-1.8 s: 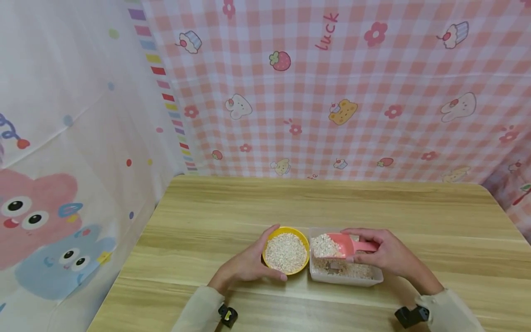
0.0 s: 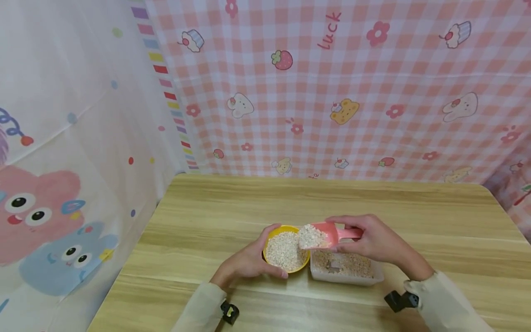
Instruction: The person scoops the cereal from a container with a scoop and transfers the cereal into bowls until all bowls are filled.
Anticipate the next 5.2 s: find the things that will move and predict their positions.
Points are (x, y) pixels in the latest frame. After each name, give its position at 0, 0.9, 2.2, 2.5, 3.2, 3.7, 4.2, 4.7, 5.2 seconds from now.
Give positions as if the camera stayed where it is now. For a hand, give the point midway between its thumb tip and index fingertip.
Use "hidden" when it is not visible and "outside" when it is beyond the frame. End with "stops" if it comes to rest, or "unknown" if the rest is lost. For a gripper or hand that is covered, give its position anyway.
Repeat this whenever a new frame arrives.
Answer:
pink plastic scoop: (327, 235) (320, 238) (318, 238) (315, 235) (320, 227) (340, 235) (355, 244) (357, 247) (351, 246)
right hand: (324, 234) (318, 235) (312, 235) (308, 233) (315, 226) (337, 233) (351, 241) (352, 243) (348, 242)

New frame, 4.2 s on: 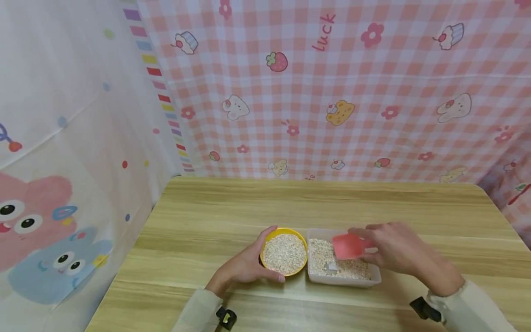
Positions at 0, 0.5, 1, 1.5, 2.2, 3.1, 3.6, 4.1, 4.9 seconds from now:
pink plastic scoop: (352, 245) (354, 248) (348, 248) (338, 246) (334, 260) (336, 257) (339, 252) stops
left hand: (279, 246) (277, 239) (302, 247) (311, 249) (311, 249) (310, 249) (311, 249) (310, 250) (293, 237)
right hand: (347, 242) (349, 245) (345, 244) (335, 242) (329, 256) (333, 251) (337, 245) stops

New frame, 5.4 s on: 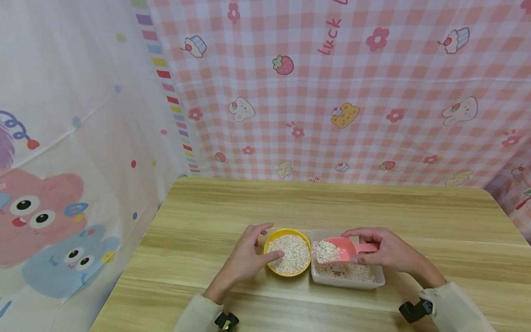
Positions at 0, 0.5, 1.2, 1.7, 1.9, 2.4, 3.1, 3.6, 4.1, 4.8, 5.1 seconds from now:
pink plastic scoop: (344, 250) (344, 249) (344, 248) (342, 243) (339, 240) (330, 234) (316, 231) (309, 234) (304, 235) (299, 234) (301, 231)
left hand: (278, 235) (277, 242) (280, 247) stops
right hand: (343, 243) (343, 243) (343, 242) (343, 237) (340, 235) (329, 229) (313, 228) (307, 230) (301, 230) (292, 232) (294, 231)

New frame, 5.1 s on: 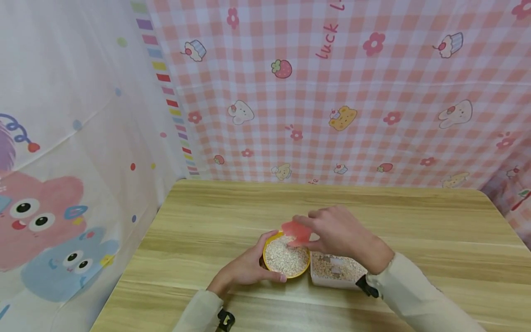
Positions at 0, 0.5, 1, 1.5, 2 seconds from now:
pink plastic scoop: (300, 232) (310, 228) (336, 241) (333, 253) (332, 255)
right hand: (293, 232) (307, 228) (337, 238) (331, 249) (331, 251)

